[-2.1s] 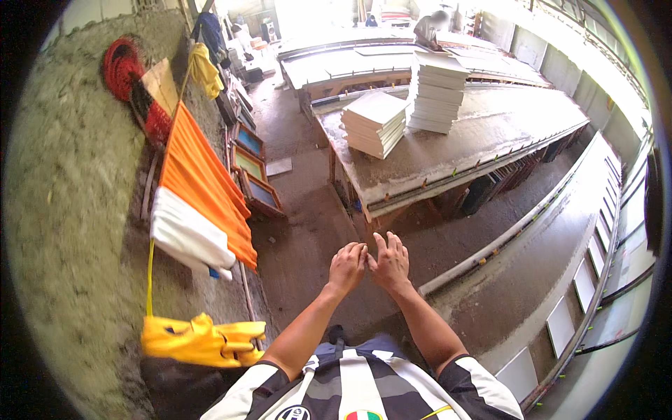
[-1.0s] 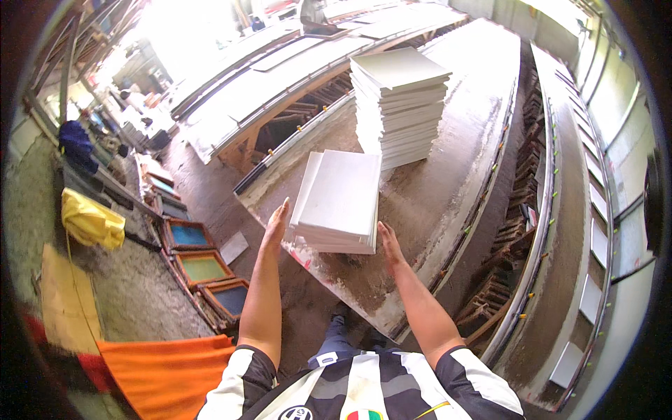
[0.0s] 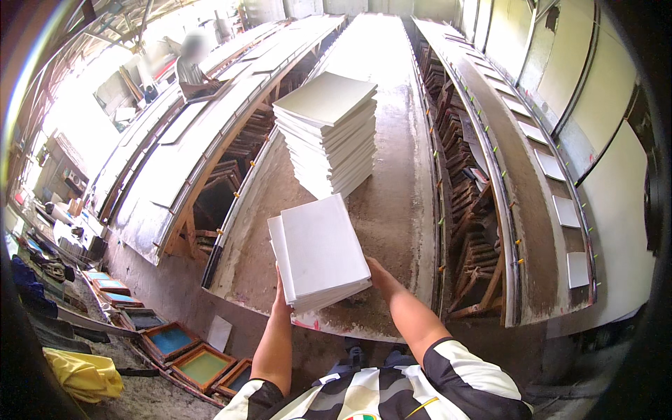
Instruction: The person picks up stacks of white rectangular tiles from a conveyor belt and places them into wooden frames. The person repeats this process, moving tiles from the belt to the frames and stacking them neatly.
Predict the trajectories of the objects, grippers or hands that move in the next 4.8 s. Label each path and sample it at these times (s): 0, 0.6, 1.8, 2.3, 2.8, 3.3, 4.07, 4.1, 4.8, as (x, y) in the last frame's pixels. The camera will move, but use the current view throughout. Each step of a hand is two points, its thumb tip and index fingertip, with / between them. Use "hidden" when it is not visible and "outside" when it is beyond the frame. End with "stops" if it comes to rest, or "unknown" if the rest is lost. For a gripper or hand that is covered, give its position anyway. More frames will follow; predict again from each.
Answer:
stack of white tiles: (320, 251) (325, 258) (529, 282) (541, 283) (543, 270) (540, 247) (544, 239) (545, 238) (563, 248)
left hand: (277, 265)/(299, 259) (281, 266)/(299, 263) (509, 275)/(508, 271) (519, 275)/(518, 279) (522, 266)/(520, 270) (521, 247)/(519, 249) (526, 236)/(521, 240) (527, 236)/(523, 240) (553, 255)/(545, 251)
right hand: (356, 251)/(348, 260) (361, 263)/(352, 268) (547, 300)/(537, 292) (561, 291)/(552, 287) (563, 278)/(553, 275) (562, 249)/(550, 248) (564, 236)/(551, 235) (564, 236)/(551, 235) (584, 241)/(569, 233)

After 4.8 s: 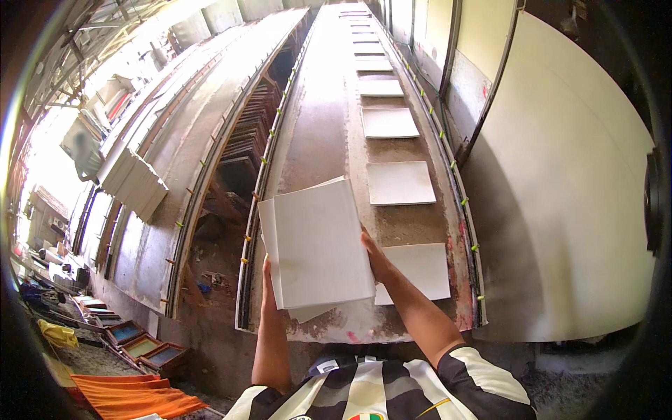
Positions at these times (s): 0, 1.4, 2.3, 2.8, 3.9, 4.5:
stack of white tiles: (317, 247) (417, 285) (412, 293) (413, 260) (393, 186) (392, 164)
left hand: (264, 258)/(284, 250) (391, 324)/(382, 310) (418, 335)/(394, 326) (425, 302)/(408, 297) (413, 218)/(400, 220) (409, 193)/(397, 194)
right hand: (360, 235)/(350, 220) (454, 259)/(430, 243) (427, 255)/(395, 251) (418, 221)/(387, 225) (393, 154)/(370, 164) (391, 135)/(370, 145)

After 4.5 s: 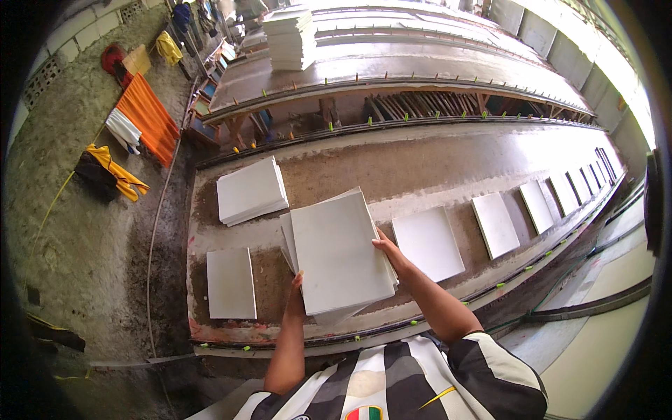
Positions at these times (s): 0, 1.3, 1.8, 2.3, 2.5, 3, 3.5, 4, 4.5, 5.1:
stack of white tiles: (339, 253) (431, 229) (466, 218) (484, 212) (490, 210) (525, 200) (534, 192) (542, 187) (552, 185) (559, 184)
left hand: (300, 275)/(311, 266) (399, 250)/(402, 245) (448, 239)/(441, 234) (467, 230)/(450, 225) (471, 230)/(462, 226) (513, 214)/(501, 211) (528, 201)/(514, 198) (537, 197)/(526, 196) (546, 193)/(530, 192) (553, 196)/(546, 193)
right hand: (372, 243)/(367, 224) (462, 215)/(447, 202) (490, 203)/(477, 193) (511, 200)/(495, 192) (515, 197)/(500, 190) (544, 189)/(530, 180) (550, 185)/(537, 178) (556, 180)/(543, 173) (567, 177)/(555, 171) (572, 176)/(560, 171)

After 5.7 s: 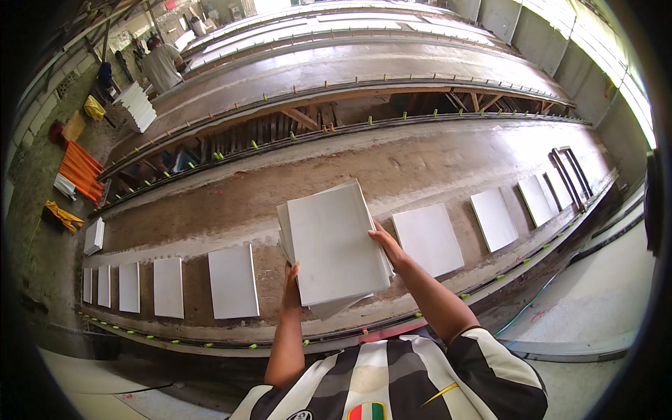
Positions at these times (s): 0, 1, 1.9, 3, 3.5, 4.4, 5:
stack of white tiles: (335, 246) (408, 229) (474, 210) (521, 191) (536, 188) (552, 176) (544, 177)
left hand: (296, 267)/(303, 256) (380, 253)/(372, 243) (456, 226)/(453, 222) (511, 202)/(506, 199) (529, 194)/(525, 193) (549, 181)/(545, 181) (540, 181)/(530, 178)
right hand: (369, 235)/(363, 219) (444, 213)/(430, 200) (503, 197)/(488, 188) (542, 183)/(529, 176) (552, 184)/(541, 176) (565, 173)/(555, 167) (556, 174)/(550, 170)

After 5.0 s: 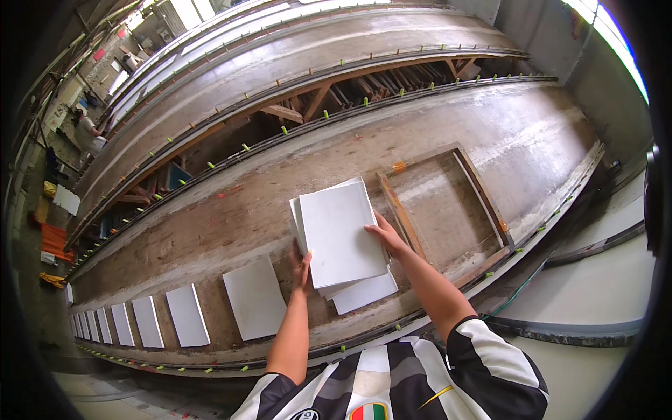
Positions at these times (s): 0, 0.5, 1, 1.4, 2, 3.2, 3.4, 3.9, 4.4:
white rectangular tile: hidden (335, 233) (381, 201) (446, 193) (435, 223) stops
left hand: (306, 253)/(301, 241) (314, 255)/(294, 238) (360, 242)/(330, 222) (425, 214)/(409, 204) (422, 242)/(404, 242) (415, 258)/(384, 257) (415, 259)/(384, 257) (417, 260)/(387, 257) (442, 229)/(424, 214)
right hand: (367, 227)/(369, 211) (363, 234)/(372, 214) (402, 204)/(405, 177) (460, 197)/(467, 175) (446, 226)/(450, 204) (450, 225)/(449, 210) stops

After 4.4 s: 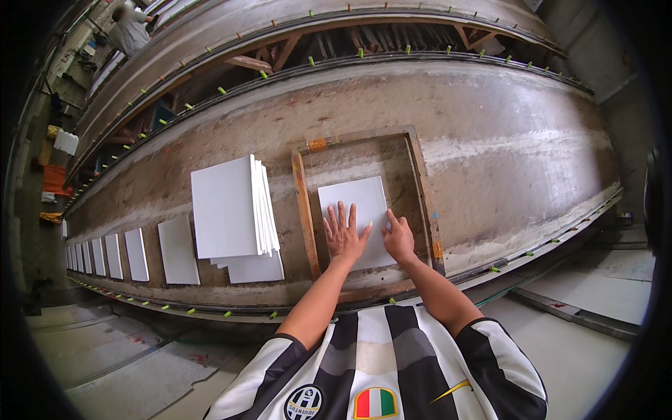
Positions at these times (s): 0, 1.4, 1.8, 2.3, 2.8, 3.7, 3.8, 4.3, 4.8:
wooden frame: (365, 212) (365, 212) (365, 212) (365, 212) (369, 216) (408, 190) (422, 187) (458, 195) (464, 194)
right hand: (384, 230)/(389, 211) (365, 237)/(367, 222) (360, 220)/(364, 215) (373, 195)/(379, 193) (422, 232)/(436, 217) (465, 204)/(473, 192) (474, 199)/(482, 188) (499, 203)/(505, 192) (503, 206)/(509, 194)

